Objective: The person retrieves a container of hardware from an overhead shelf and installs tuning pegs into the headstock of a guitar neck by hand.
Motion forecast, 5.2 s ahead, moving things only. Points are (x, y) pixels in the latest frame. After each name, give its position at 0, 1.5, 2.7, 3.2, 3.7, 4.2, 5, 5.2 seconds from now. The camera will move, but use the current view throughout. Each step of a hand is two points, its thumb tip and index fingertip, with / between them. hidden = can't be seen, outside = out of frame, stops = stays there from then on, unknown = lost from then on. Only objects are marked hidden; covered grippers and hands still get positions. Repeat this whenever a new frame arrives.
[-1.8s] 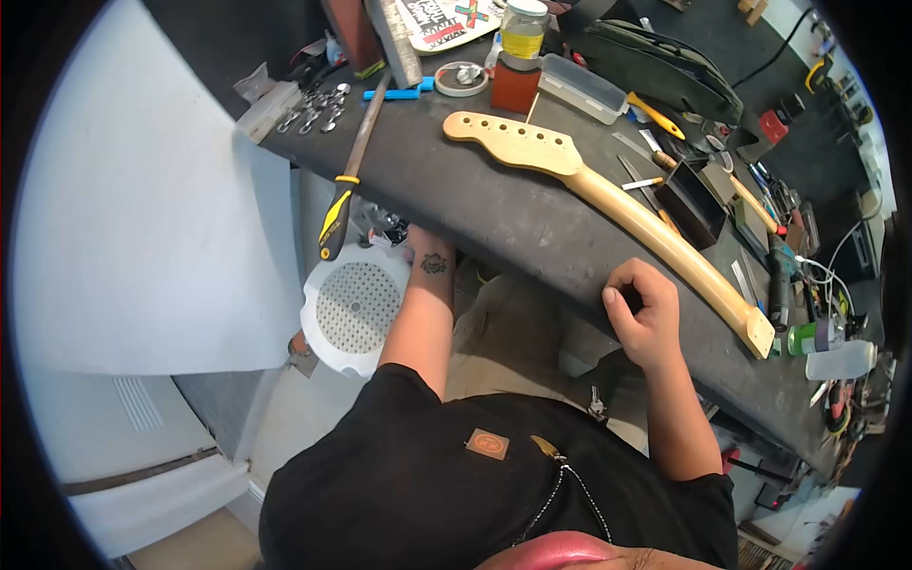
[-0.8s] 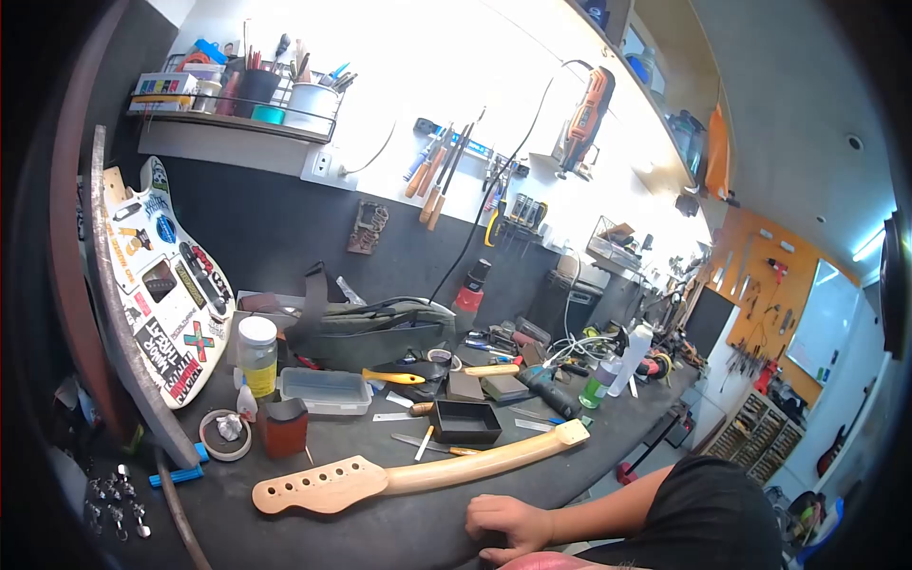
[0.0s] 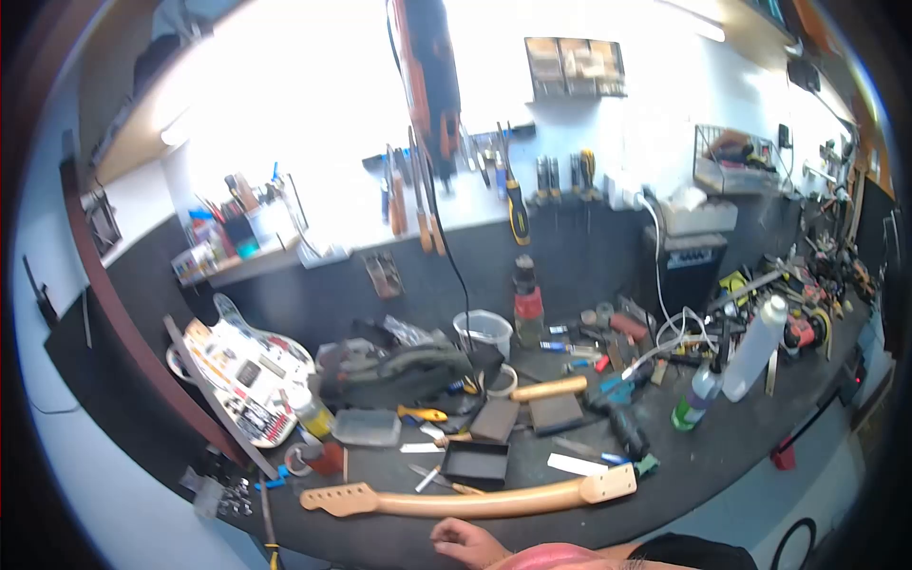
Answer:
dark blue spray can: hidden outside (248, 3) (254, 9) (243, 1) stops
left hand: (457, 509)/(452, 500) outside outside/(253, 3) (264, 16)/(267, 15) outside outside outside outside
right hand: (417, 546)/(418, 535) (604, 503)/(596, 495) outside outside outside unknown

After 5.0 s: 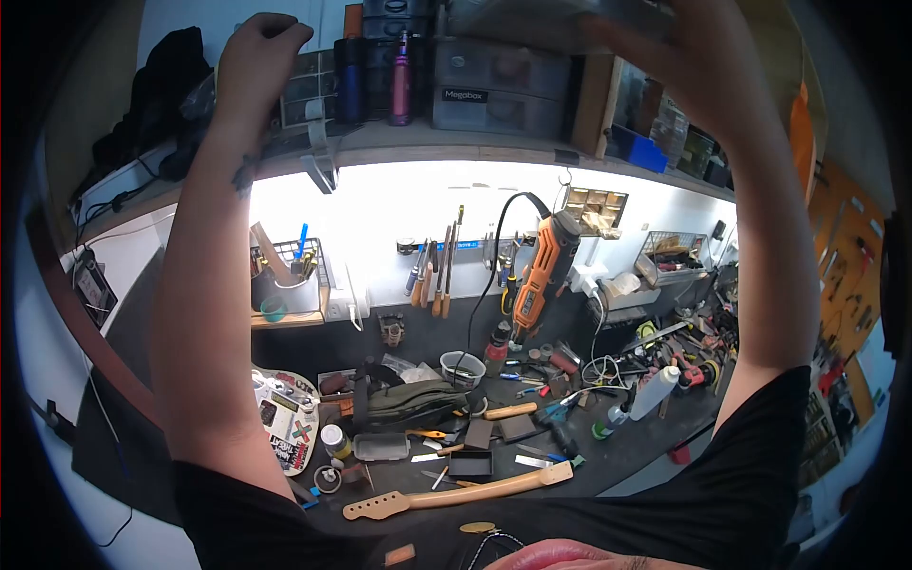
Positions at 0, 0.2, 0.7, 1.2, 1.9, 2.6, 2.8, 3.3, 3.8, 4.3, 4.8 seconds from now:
translucent plastic drawer of guitar hardware: (534, 20) (547, 14) outside (692, 42) (536, 409) (486, 444) (483, 445) (482, 444) (473, 442) stops
cream plastic cover plate: hidden hidden hidden hidden (565, 385) (507, 416) (500, 419) (480, 404) hidden hidden hidden
flat gray packet with barcode label: hidden hidden hidden hidden (478, 466) (478, 466) (478, 466) (500, 417) (472, 411) stops
left hand: (305, 28)/(290, 24) (307, 27)/(293, 18) (434, 50)/outside (420, 5)/outside (479, 421)/(481, 397) (475, 476)/(472, 449) (472, 476)/(469, 449) (468, 468)/(469, 448) (465, 465)/(464, 443) stops
right hand: (596, 28)/outside (599, 46)/outside (611, 36)/outside (751, 143)/(793, 42) (587, 458)/(584, 467) (533, 441)/(534, 417) (523, 450)/(522, 435) (523, 413)/(527, 409) (502, 443)/(500, 429) (494, 464)/(487, 447) (479, 459)/(471, 441)

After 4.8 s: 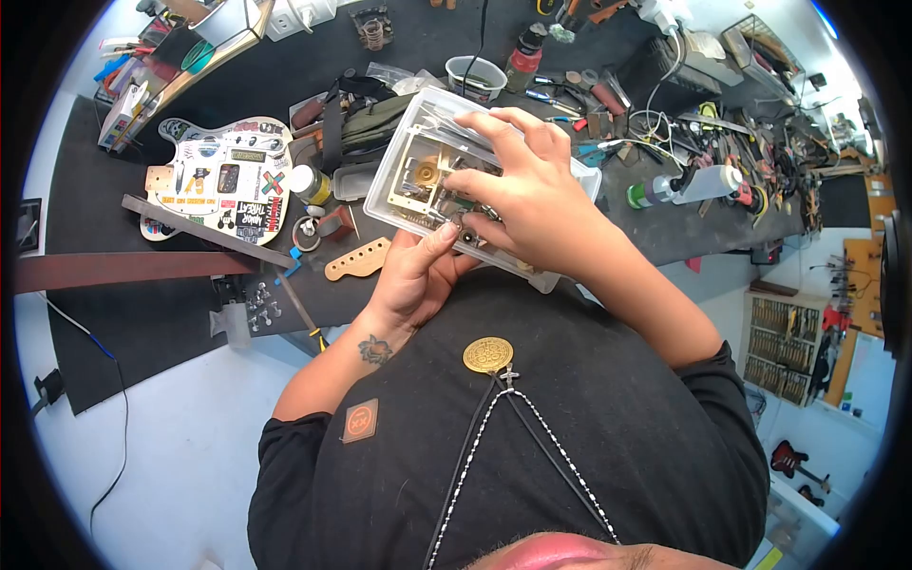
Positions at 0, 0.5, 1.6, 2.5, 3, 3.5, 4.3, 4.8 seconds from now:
flat gray packet with barcode label: (453, 128) (453, 128) (453, 128) (453, 128) (453, 128) (453, 128) (453, 128) (476, 127)
small chrome tuning peg: hidden hidden (479, 159) (508, 139) (465, 187) hidden hidden hidden
right hand: (478, 218)/(467, 187) (468, 212)/(456, 199) (496, 164)/(488, 161) (525, 145)/(527, 143) (485, 180)/(487, 173) (520, 164)/(515, 155) (552, 205)/(532, 189) (541, 191)/(529, 155)

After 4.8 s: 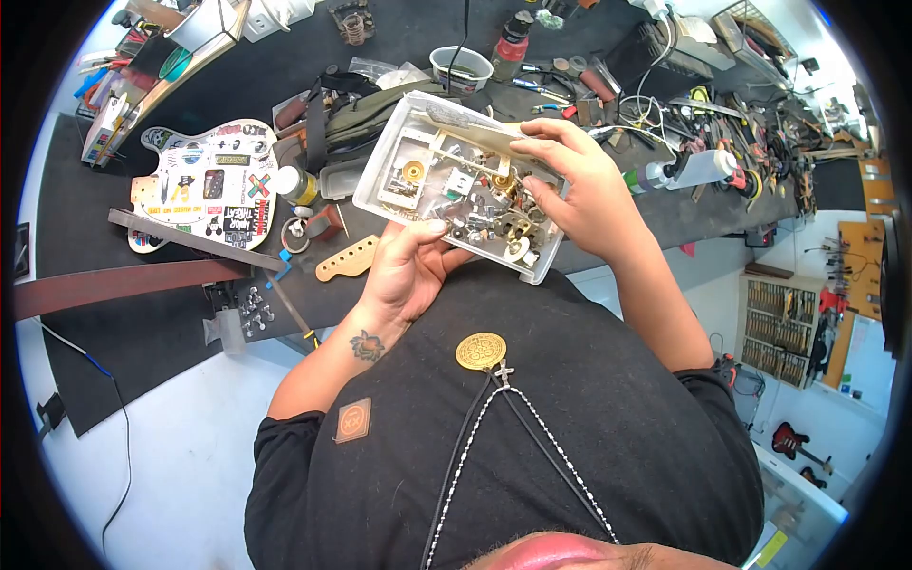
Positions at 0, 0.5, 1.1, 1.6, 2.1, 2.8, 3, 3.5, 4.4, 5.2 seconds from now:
translucent plastic drawer of guitar hardware: (462, 187) (464, 185) (469, 182) (470, 178) (499, 56) hidden hidden hidden hidden hidden
flat gray packet with barcode label: (463, 121) (480, 129) (480, 129) (480, 129) hidden hidden hidden hidden hidden hidden
left hand: (441, 221)/(450, 184) (440, 222)/(449, 182) (427, 214)/(444, 172) (415, 226)/(426, 147) (309, 384)/(290, 131) (407, 341)/(438, 250) (393, 343)/(435, 251) (379, 317)/(422, 239) (396, 281)/(438, 222) (421, 272)/(453, 227)
right hand: (533, 184)/(519, 148) (559, 183)/(542, 157) (558, 243)/(573, 186) (583, 223)/(608, 214) unknown

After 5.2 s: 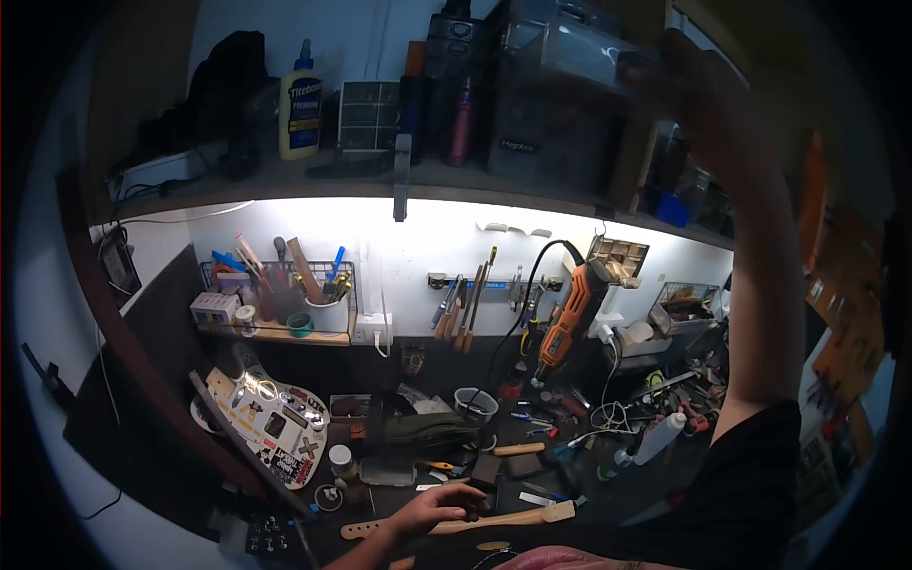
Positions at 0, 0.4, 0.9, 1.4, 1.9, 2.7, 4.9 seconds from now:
translucent plastic drawer of guitar hardware: (591, 64) (607, 70) (617, 81) (602, 92) (623, 99) (580, 88) (624, 108)
left hand: (465, 515)/(483, 496) (471, 521)/(487, 504) (464, 515)/(481, 498) (565, 569)/(599, 477) (662, 132)/(679, 56) (582, 80)/(573, 40) (674, 27)/(673, 23)
right hand: (631, 76)/(664, 56) (646, 82)/(644, 70) (675, 109)/(660, 69) (665, 64)/(643, 51) (674, 97)/(639, 76) (672, 56)/(659, 46) (720, 31)/outside

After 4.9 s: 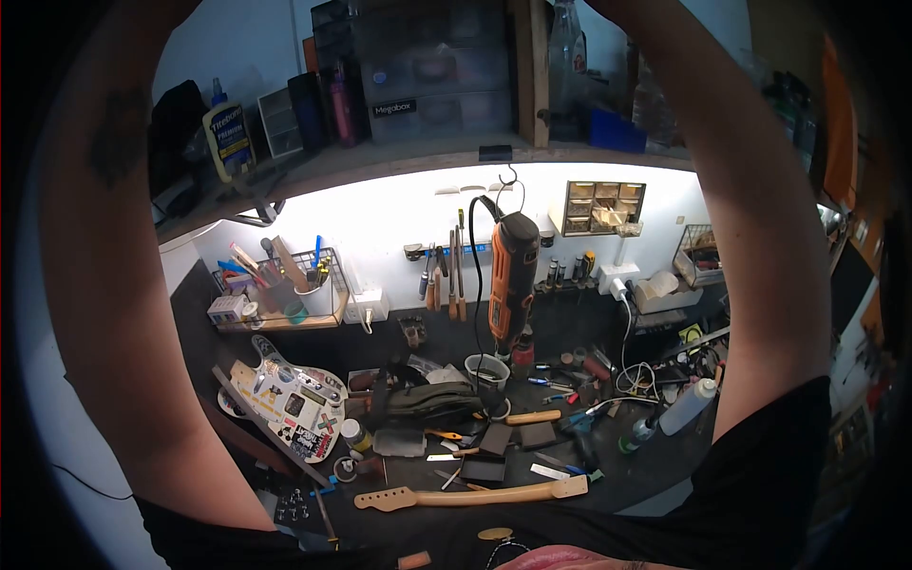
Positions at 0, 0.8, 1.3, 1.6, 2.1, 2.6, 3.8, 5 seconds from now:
translucent plastic drawer of guitar hardware: (435, 26) (435, 26) (395, 31) (393, 27) (432, 11) (428, 17) (428, 16) (457, 25)
right hand: outside (487, 111)/(480, 65) (397, 91)/(434, 35) (390, 99)/(431, 27) (383, 187)/(388, 78) (452, 398)/(441, 365) (540, 445)/(540, 438) (544, 462)/(542, 453)

